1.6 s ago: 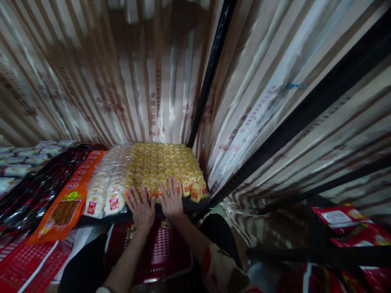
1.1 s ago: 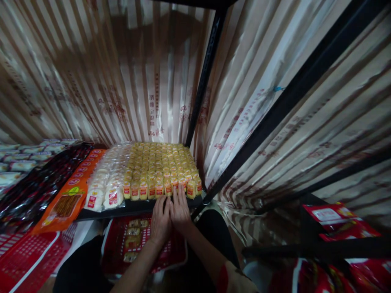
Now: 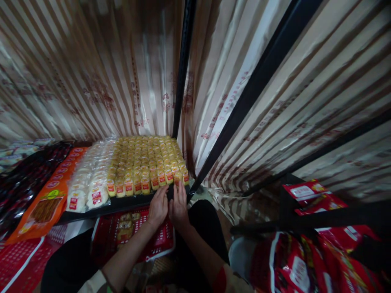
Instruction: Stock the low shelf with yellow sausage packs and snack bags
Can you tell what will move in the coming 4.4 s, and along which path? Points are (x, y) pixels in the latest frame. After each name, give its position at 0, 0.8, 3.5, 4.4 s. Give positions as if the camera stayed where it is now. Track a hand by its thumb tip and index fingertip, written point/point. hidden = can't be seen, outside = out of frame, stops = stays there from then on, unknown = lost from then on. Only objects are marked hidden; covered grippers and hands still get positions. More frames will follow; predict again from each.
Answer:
left hand: (164, 195)/(169, 186) (173, 191)/(175, 182) unknown
right hand: (173, 199)/(175, 184) (176, 195)/(178, 183) (136, 218)/(136, 220) (149, 216)/(149, 211)

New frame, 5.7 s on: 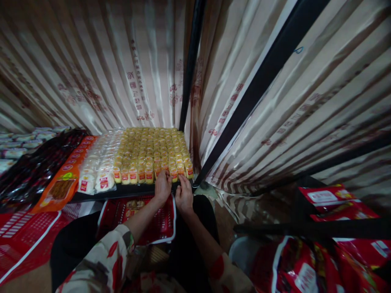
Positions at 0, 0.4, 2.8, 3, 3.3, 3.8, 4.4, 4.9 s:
small yellow snack pack with red label: hidden hidden hidden hidden hidden (144, 209) (152, 196) (161, 179)

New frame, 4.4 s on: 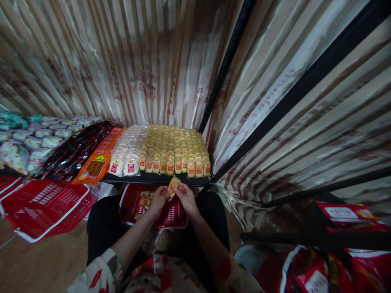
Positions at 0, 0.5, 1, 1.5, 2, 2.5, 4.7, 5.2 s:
small yellow snack pack with red label: (174, 186) (182, 172) (182, 169) (183, 169) stops
left hand: (173, 190)/(170, 190) (178, 179)/(177, 175) (179, 174)/(178, 173) (180, 173)/(179, 172) (184, 172)/(182, 171) (184, 171)/(182, 171) unknown

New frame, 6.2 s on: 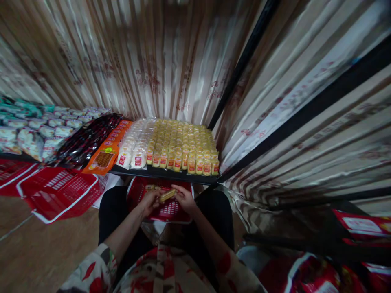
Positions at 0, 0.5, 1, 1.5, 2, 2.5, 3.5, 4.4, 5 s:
small yellow snack pack with red label: (167, 195) (177, 188) (181, 181) (183, 170) (186, 168) (186, 164) stops
left hand: (163, 196)/(166, 193) (171, 185)/(174, 189) (180, 187)/(179, 185) (180, 175)/(180, 172) (182, 172)/(181, 169) (185, 170)/(185, 170) (186, 169)/(185, 167) (187, 174)/(188, 166) (184, 176)/(188, 167)
right hand: (174, 194)/(171, 187) (183, 183)/(182, 183) (183, 183)/(185, 176) (186, 175)/(185, 167) (193, 175)/(189, 167) (195, 176)/(192, 166) (195, 174)/(192, 166) (198, 180)/(196, 169) (203, 171)/(215, 163)

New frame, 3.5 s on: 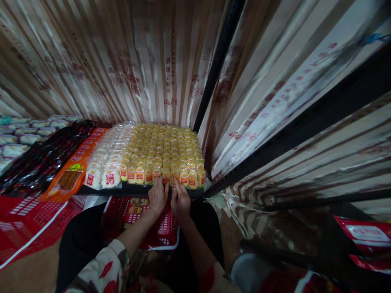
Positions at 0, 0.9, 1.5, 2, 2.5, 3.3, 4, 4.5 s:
left hand: (166, 184)/(166, 181) (167, 190)/(168, 180) (164, 193)/(168, 181) (164, 193)/(167, 181) (165, 193)/(168, 180) (163, 192)/(167, 180) (163, 194)/(166, 180) (154, 188)/(149, 175)
right hand: (176, 189)/(174, 179) (178, 198)/(175, 185) (186, 184)/(199, 175) (184, 183)/(198, 174) (184, 183)/(197, 174) (184, 182)/(198, 173) (184, 182)/(197, 172) (181, 183)/(198, 173)

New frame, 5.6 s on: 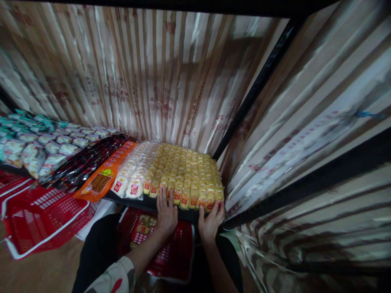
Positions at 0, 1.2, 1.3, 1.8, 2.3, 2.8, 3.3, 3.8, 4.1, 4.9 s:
left hand: (173, 206)/(172, 190) (179, 219)/(185, 208) (181, 220)/(187, 209) (175, 214)/(181, 202) (156, 199)/(157, 186) (159, 209)/(163, 195) (165, 213)/(169, 199) (170, 210)/(172, 196) stops
right hand: (203, 207)/(218, 199) (208, 212)/(217, 202) (208, 212)/(217, 202) (199, 210)/(205, 197) (156, 198)/(154, 187) (160, 206)/(158, 193) (170, 211)/(168, 196) (174, 179)/(174, 173) (169, 166)/(175, 163) (171, 157)/(179, 154)

